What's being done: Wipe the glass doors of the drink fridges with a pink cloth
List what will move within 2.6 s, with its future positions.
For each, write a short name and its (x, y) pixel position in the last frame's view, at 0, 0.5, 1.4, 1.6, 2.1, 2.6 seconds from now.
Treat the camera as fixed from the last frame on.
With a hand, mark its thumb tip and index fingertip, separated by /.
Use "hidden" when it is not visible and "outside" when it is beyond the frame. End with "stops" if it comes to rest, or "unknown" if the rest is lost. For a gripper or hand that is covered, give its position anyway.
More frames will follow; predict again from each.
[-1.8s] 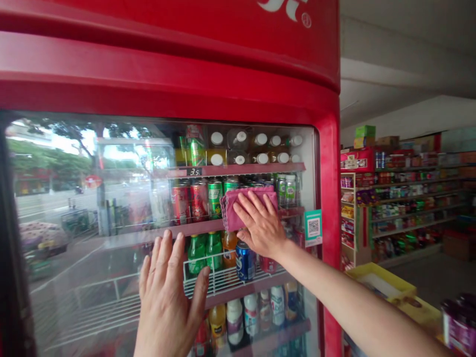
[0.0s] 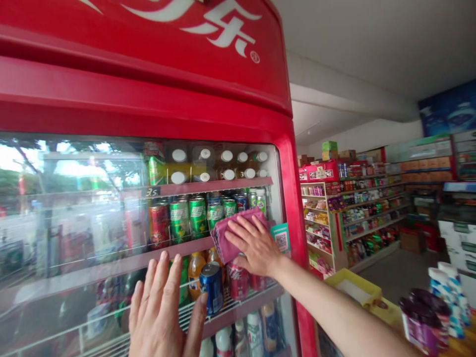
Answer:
pink cloth: (238, 234) (262, 158) (272, 242) (247, 264) (256, 266) (187, 295)
left hand: (197, 297)/(179, 259) (203, 288)/(188, 252) outside/(178, 313) outside/(158, 333) outside outside
right hand: (229, 265)/(224, 233) (253, 174)/(251, 151) (259, 258)/(272, 232) (230, 281)/(251, 257) (243, 284)/(258, 257) (156, 329)/(183, 288)

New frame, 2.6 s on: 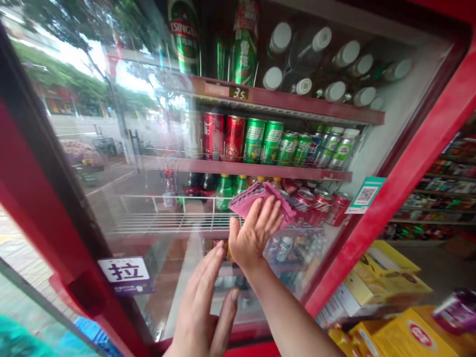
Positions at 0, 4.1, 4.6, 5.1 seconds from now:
pink cloth: (260, 204) (70, 11) (215, 92) (289, 92)
left hand: (228, 291)/(220, 254) (130, 43)/outside (238, 137)/(226, 57) (309, 135)/(315, 60)

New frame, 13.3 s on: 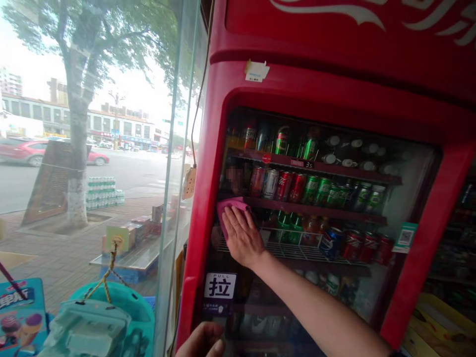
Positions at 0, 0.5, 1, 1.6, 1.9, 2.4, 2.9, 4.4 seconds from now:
pink cloth: (234, 215) (241, 160) (266, 165) (352, 175) (310, 178) (395, 173) (370, 170) (395, 210)
right hand: (228, 234)/(221, 215) (226, 179)/(230, 152) (252, 181)/(256, 156) (326, 187)/(340, 163) (301, 197)/(306, 174) (375, 186)/(386, 166) (356, 186)/(367, 163) (366, 216)/(386, 201)

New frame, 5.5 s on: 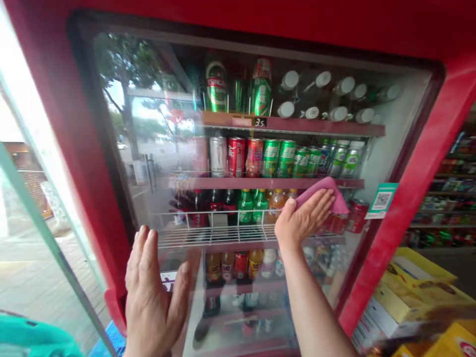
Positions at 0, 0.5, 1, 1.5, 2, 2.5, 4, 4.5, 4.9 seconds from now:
pink cloth: (321, 197) (219, 182) (142, 197) (203, 219) (298, 215) (290, 213) (207, 236) (282, 228) (340, 227)
left hand: (185, 264)/(149, 233) (136, 280)/(95, 250) (94, 293)/(45, 264) (152, 274)/(124, 241) (197, 268)/(180, 236) (167, 277)/(145, 247) (171, 294)/(151, 259) unknown
right hand: (291, 200)/(326, 188) (191, 203)/(216, 176) (104, 234)/(119, 199) (189, 243)/(185, 220) (281, 230)/(295, 210) (267, 225)/(299, 208) (189, 261)/(189, 241) (268, 248)/(270, 229) (324, 243)/(334, 225)

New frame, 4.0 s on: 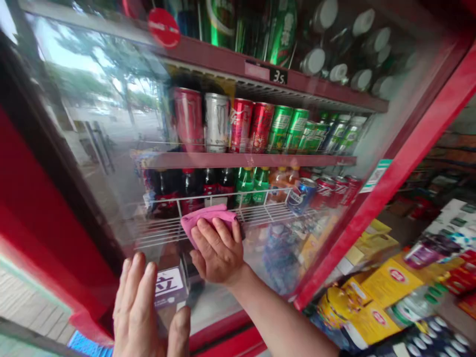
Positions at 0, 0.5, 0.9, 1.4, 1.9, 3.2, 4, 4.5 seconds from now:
pink cloth: (209, 223) (289, 207) (340, 202) (357, 206) (322, 213) (150, 247) (241, 234) (276, 248)
right hand: (190, 254)/(188, 233) (276, 228)/(280, 209) (324, 217)/(336, 201) (338, 215)/(362, 203) (297, 226)/(327, 211) (136, 287)/(112, 271) (240, 253)/(227, 245) (279, 260)/(273, 249)

